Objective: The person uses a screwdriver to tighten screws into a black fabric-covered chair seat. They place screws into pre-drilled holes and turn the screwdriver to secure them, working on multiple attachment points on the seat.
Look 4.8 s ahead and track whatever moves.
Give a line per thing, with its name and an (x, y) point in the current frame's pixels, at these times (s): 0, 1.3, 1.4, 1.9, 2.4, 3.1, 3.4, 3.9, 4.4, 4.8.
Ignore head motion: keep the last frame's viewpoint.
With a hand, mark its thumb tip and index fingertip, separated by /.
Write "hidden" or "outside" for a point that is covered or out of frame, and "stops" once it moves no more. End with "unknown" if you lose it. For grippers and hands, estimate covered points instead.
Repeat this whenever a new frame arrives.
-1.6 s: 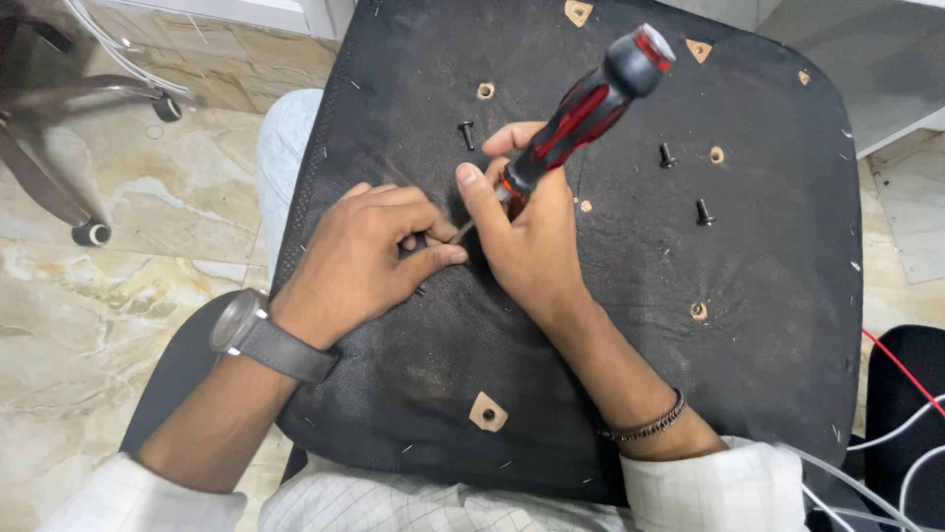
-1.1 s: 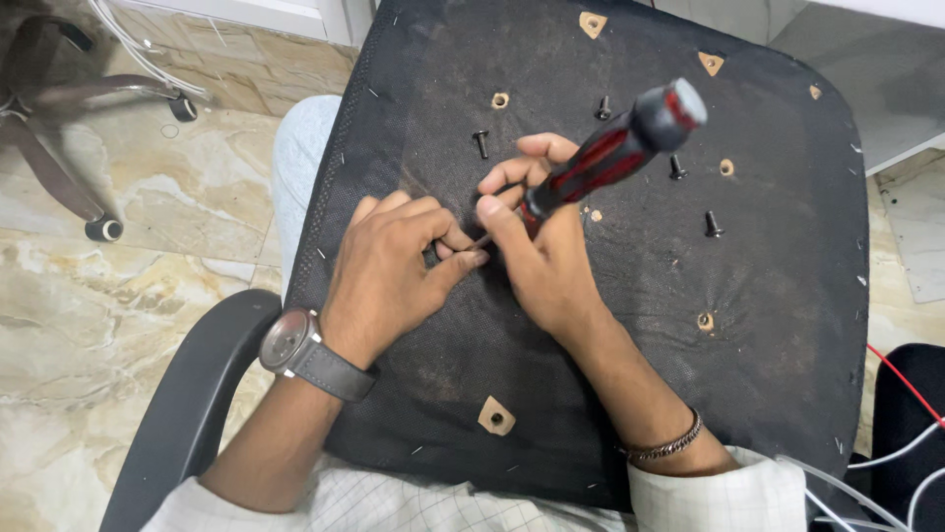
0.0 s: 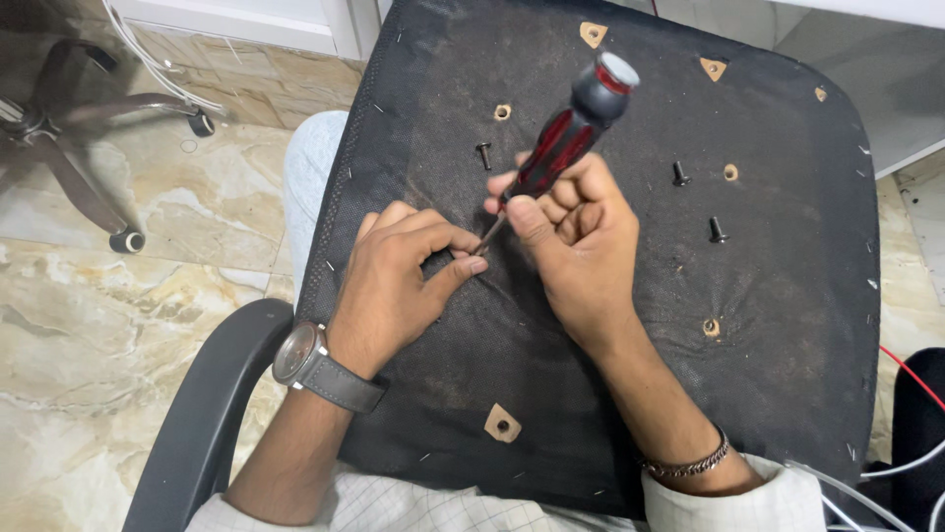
red and black screwdriver: (558, 151) (570, 155) (577, 160) (561, 152) (545, 145) (560, 169) (510, 159) (539, 172) (544, 172) (562, 178)
right hand: (516, 195)/(523, 161) (503, 195)/(536, 152) (511, 204)/(536, 157) (515, 198)/(530, 144) (531, 215)/(541, 164) (492, 208)/(524, 170) (483, 215)/(501, 168) (472, 221)/(504, 160) (473, 223)/(502, 184) (486, 221)/(524, 188)

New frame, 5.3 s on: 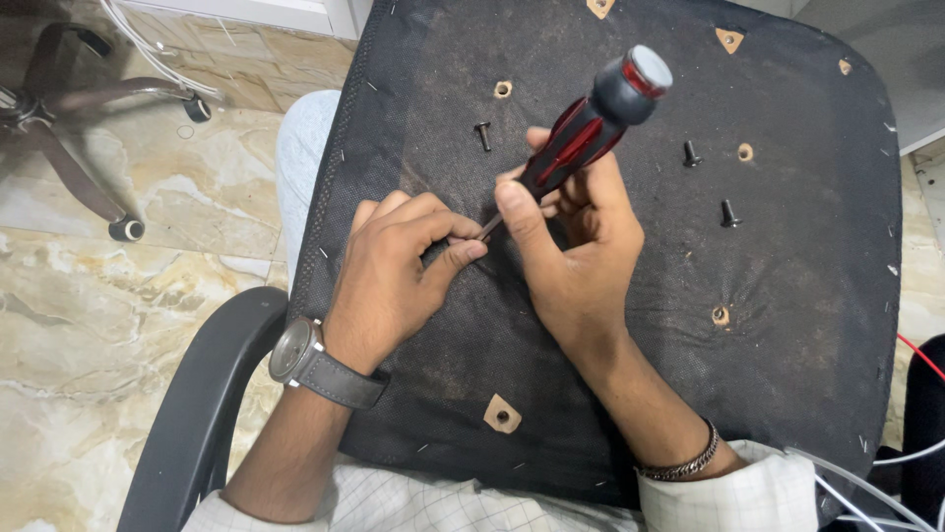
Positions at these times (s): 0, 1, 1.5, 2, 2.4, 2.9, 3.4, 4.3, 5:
red and black screwdriver: (574, 145) (579, 146) (573, 137) (577, 146) (593, 159) (555, 124) (578, 148) (567, 139) (557, 128)
right hand: (517, 190)/(535, 138) (506, 183)/(540, 132) (505, 181)/(529, 127) (512, 192)/(532, 132) (508, 182)/(517, 143) (537, 198)/(528, 154) (538, 209)/(530, 143) (535, 202)/(536, 148) (512, 180)/(540, 145)

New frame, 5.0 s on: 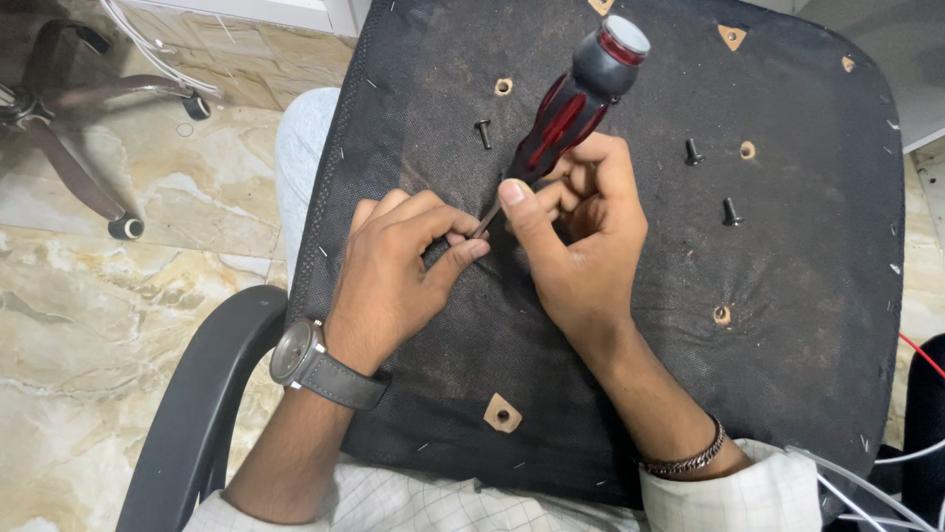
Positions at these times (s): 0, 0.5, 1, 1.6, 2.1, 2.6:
red and black screwdriver: (560, 126) (572, 129) (587, 147) (570, 128) (593, 127) (556, 176)
left hand: (488, 248)/(473, 236) (488, 247)/(474, 233) (489, 249)/(475, 233) (487, 246)/(473, 235) (489, 248)/(475, 235) (475, 230)/(472, 210)
right hand: (515, 178)/(542, 143) (517, 177)/(532, 132) (540, 200)/(543, 138) (530, 189)/(529, 125) (510, 185)/(563, 95) (534, 214)/(577, 170)

